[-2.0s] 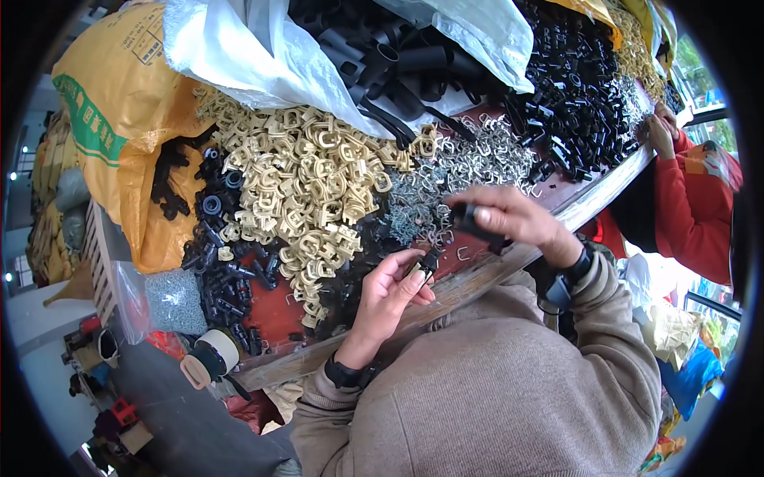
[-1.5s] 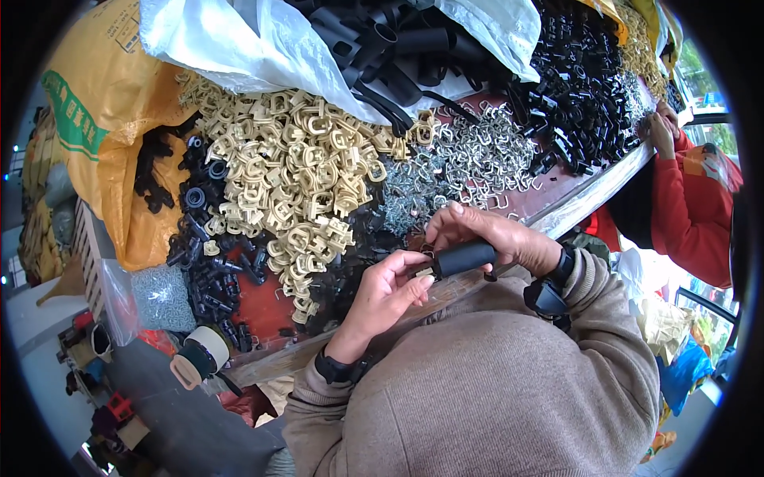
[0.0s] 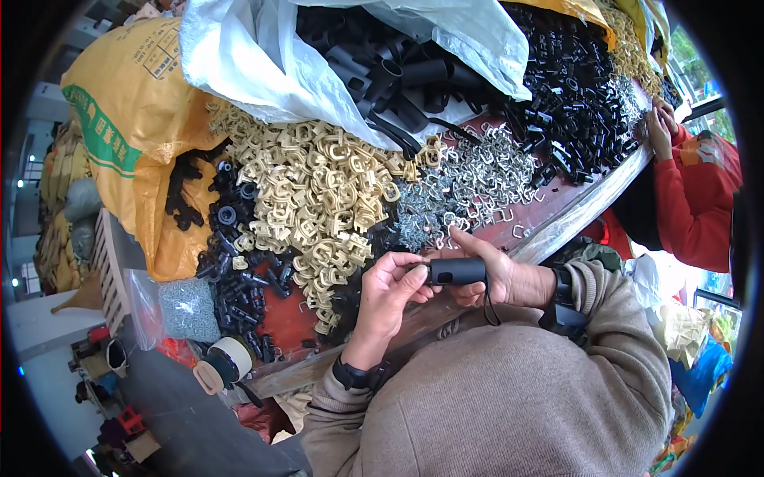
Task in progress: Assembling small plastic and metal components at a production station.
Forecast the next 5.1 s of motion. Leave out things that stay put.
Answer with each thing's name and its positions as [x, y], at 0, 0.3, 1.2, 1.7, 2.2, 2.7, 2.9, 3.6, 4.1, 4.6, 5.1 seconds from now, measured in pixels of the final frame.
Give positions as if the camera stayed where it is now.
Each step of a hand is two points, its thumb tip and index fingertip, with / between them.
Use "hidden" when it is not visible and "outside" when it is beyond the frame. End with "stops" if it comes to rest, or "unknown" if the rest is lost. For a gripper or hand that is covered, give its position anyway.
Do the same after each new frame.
black tubular handle with strap: [457, 271] [454, 269] [454, 284] [458, 274] [466, 256] [444, 270] [439, 270] [442, 250] [441, 269] [457, 275] [607, 284]
left hand: [424, 270]/[423, 262] [425, 267]/[425, 260] [428, 267]/[429, 253] [435, 264]/[436, 246] [442, 261]/[442, 239] [412, 236]/[415, 213] [425, 232]/[420, 208] [430, 242]/[430, 218] [426, 245]/[431, 231] [437, 257]/[442, 243] [322, 294]/[332, 272]
right hand: [457, 229]/[428, 266] [456, 224]/[429, 259] [459, 318]/[422, 274] [461, 307]/[435, 259] [468, 281]/[455, 248] [447, 287]/[429, 258] [439, 294]/[425, 261] [438, 271]/[427, 234] [438, 287]/[433, 244] [463, 292]/[460, 257] [600, 277]/[605, 271]

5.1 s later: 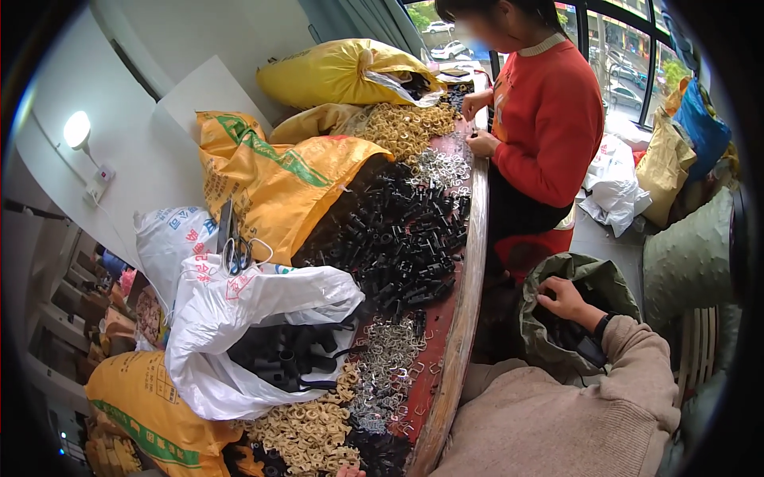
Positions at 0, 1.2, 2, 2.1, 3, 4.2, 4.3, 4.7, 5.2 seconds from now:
black tubular handle with strap: [549, 295] [419, 333] [419, 361] [418, 361] hidden hidden hidden hidden hidden
left hand: outside/[345, 466] outside outside outside outside outside outside outside outside
right hand: [537, 301]/[538, 290] [413, 351]/[410, 330] [416, 384]/[410, 370] [416, 386]/[410, 371] [553, 293]/[548, 289] [424, 406]/[415, 404] [418, 414]/[406, 415] [410, 424]/[400, 423] [412, 420]/[402, 420]

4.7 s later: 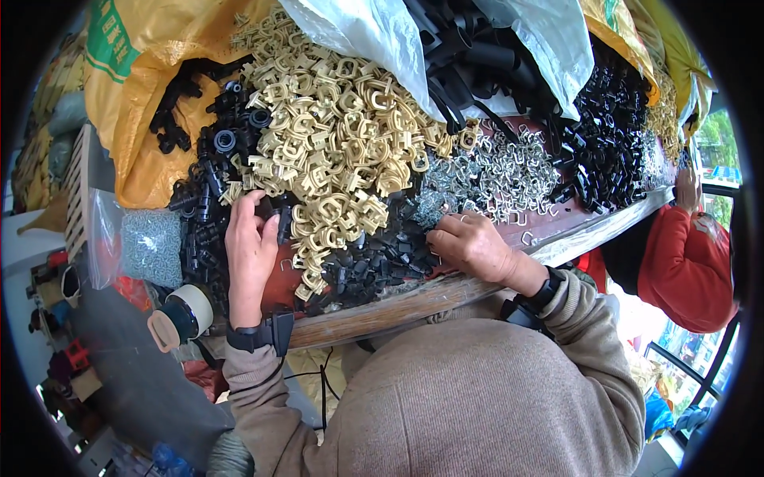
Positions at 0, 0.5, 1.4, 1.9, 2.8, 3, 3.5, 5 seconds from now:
small black plastic core: [264, 209] [278, 216] [391, 250] [403, 241] [403, 232] [409, 231] [445, 224] [447, 235]
left hand: [273, 218]/[264, 194] [274, 233]/[267, 204] [414, 264]/[413, 240] [428, 242]/[419, 238] [428, 230]/[420, 230] [427, 230]/[420, 228] [436, 228]/[445, 216] [440, 240]/[450, 232]
right hand: [443, 251]/[439, 239] [448, 248]/[444, 238] [435, 255]/[433, 251] [436, 238]/[434, 253] [440, 232]/[438, 244] [443, 237]/[440, 248] [458, 246]/[462, 236] [497, 213]/[502, 208]

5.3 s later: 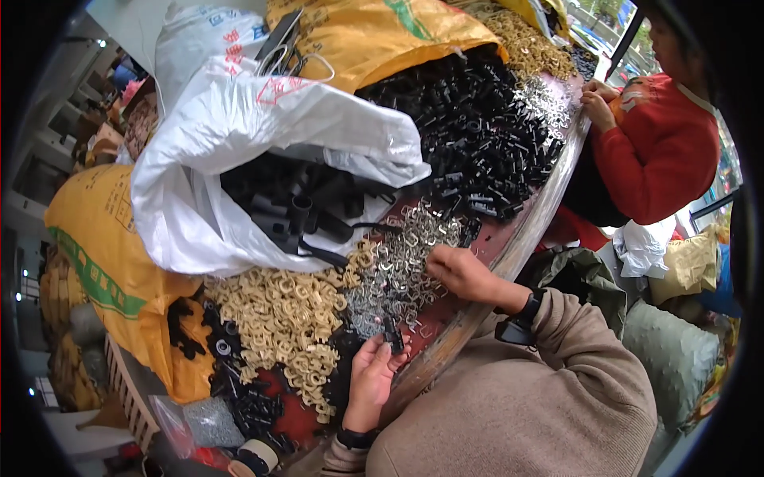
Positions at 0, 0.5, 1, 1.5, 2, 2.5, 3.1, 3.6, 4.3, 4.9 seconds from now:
small black plastic core: [393, 335] [390, 333] [381, 336] [380, 333] [391, 342] [391, 344] [397, 326] [402, 331] [385, 339] [366, 338]
U-shaped metal clip: hidden [408, 307] hidden hidden hidden hidden [398, 331] hidden hidden hidden
left hand: [385, 344]/[392, 333] [383, 344]/[390, 329] [374, 347]/[383, 330] [374, 343]/[382, 329] [378, 343]/[382, 333] [378, 347]/[385, 336] [393, 338]/[402, 327] [397, 343]/[409, 331] [382, 353]/[391, 339] [360, 350]/[374, 334]
right hand: [430, 270]/[433, 265] [415, 304]/[414, 310] [398, 330]/[399, 338] [403, 330]/[403, 325] [397, 342]/[402, 335] [400, 343]/[403, 338] [404, 320]/[406, 329] [416, 340]/[416, 335] [386, 328]/[389, 320] [392, 332]/[388, 325]

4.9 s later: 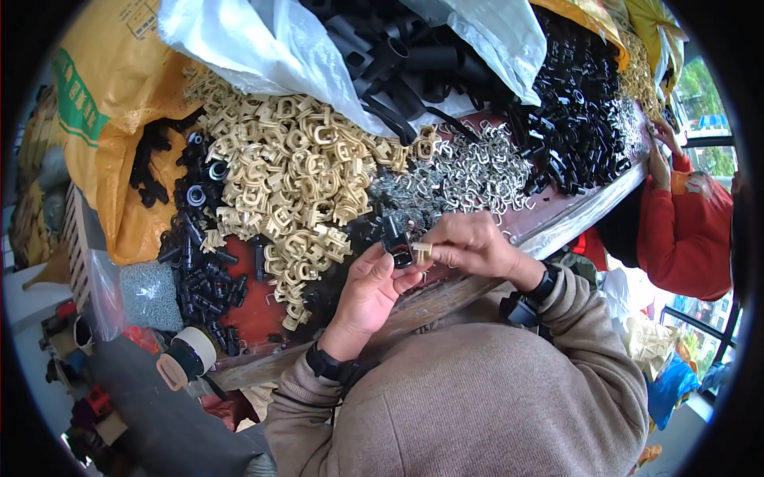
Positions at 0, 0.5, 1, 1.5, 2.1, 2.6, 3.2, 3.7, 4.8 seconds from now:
small black plastic core: [398, 242] [421, 251] [427, 287] [436, 303] [402, 264] [389, 255] [415, 235] [423, 246] [409, 250]
beige plastic clip: [421, 250] [439, 258] [437, 281] [443, 297] [400, 279] [391, 269] [415, 249] [418, 254] [402, 260]
black tubular handle with strap: [403, 98] [403, 98] [403, 98] [403, 98] [403, 98] [403, 98] [403, 98] [403, 98] [462, 163]
left hand: [387, 255]/[406, 241] [410, 265]/[424, 246] [418, 272]/[431, 275] [430, 290]/[439, 297] [392, 282]/[402, 266] [382, 275]/[389, 260] [414, 258]/[410, 236] [416, 262]/[420, 247] [390, 257]/[403, 246]
right hand: [434, 249]/[429, 238] [441, 270]/[436, 255] [450, 292]/[436, 269] [458, 309]/[436, 292] [423, 236]/[421, 212] [418, 213]/[422, 206] [437, 246]/[438, 254] [432, 261]/[437, 247] [487, 176]/[477, 151]

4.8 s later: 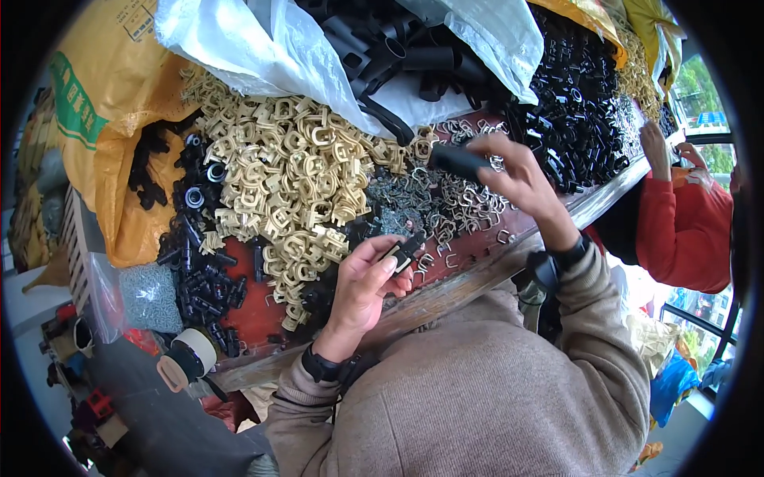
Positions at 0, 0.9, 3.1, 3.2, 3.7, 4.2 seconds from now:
small black plastic core: [407, 249] [414, 269] hidden hidden hidden hidden
black tubular handle with strap: [460, 162] [448, 258] [448, 280] [443, 282] [529, 286] hidden
left hand: [388, 256]/[401, 245] [413, 277]/[416, 258] [400, 212]/[416, 194] [413, 210]/[435, 187] [414, 443]/[511, 377] outside
right hand: [485, 174]/[474, 150] [477, 261]/[457, 245] [465, 296]/[428, 268] [454, 309]/[421, 280] [563, 325]/[503, 299] [572, 300]/[571, 297]

